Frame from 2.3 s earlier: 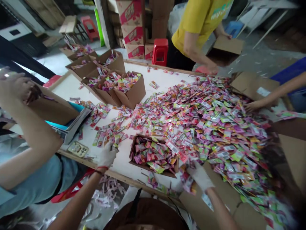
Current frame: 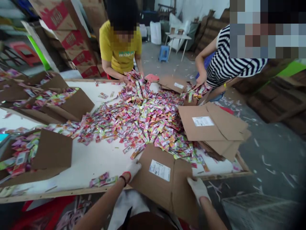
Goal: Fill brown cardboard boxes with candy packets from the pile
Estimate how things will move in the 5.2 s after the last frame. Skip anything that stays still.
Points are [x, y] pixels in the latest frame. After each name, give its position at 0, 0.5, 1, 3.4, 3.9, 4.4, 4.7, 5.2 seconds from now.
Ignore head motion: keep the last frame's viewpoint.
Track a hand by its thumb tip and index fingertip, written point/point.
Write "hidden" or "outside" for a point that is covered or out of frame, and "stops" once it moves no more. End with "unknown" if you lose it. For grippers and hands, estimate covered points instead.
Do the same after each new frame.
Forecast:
brown cardboard box: [165, 179] [180, 176] [176, 177] [138, 170] [119, 153] [104, 140] [104, 136] [103, 136]
right hand: [189, 177]/[189, 179] [203, 168]/[196, 161] [196, 153]/[195, 156] [153, 158]/[149, 158] unknown

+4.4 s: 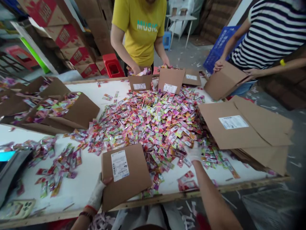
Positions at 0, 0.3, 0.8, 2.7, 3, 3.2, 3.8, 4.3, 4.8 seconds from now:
brown cardboard box: [125, 174] [124, 168] [122, 166] [103, 155] [103, 155] [108, 158] [108, 164] [112, 176] [113, 175]
right hand: [182, 145]/[190, 142] [160, 158]/[160, 153] [153, 150]/[154, 149] [124, 166]/[119, 164] [130, 173]/[122, 167] [151, 143]/[149, 133] [158, 148]/[156, 145] [124, 183]/[118, 166] [160, 170]/[162, 158]

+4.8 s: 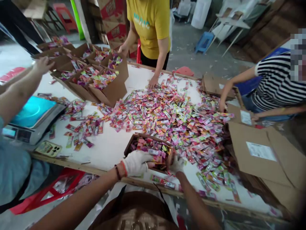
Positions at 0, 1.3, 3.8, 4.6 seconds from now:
brown cardboard box: [149, 153] [130, 163] stops
brown cardboard box: [265, 155] [265, 155] [274, 159] [209, 188]
left hand: [153, 163]/[151, 162] [126, 173]/[129, 168] [266, 168]/[258, 159] [196, 176]/[178, 163]

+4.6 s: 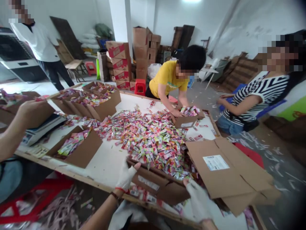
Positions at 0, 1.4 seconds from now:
left hand: [138, 162]/[131, 157] [156, 195]/[155, 181]
right hand: [185, 181]/[183, 183] [169, 196]/[165, 184]

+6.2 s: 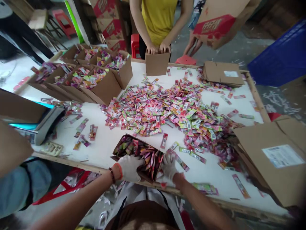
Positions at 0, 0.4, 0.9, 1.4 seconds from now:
brown cardboard box: [138, 158] [144, 156] [145, 157] [146, 153]
left hand: [144, 177]/[146, 165] [130, 154]/[127, 138] [125, 144]/[125, 134] [129, 148]/[126, 135]

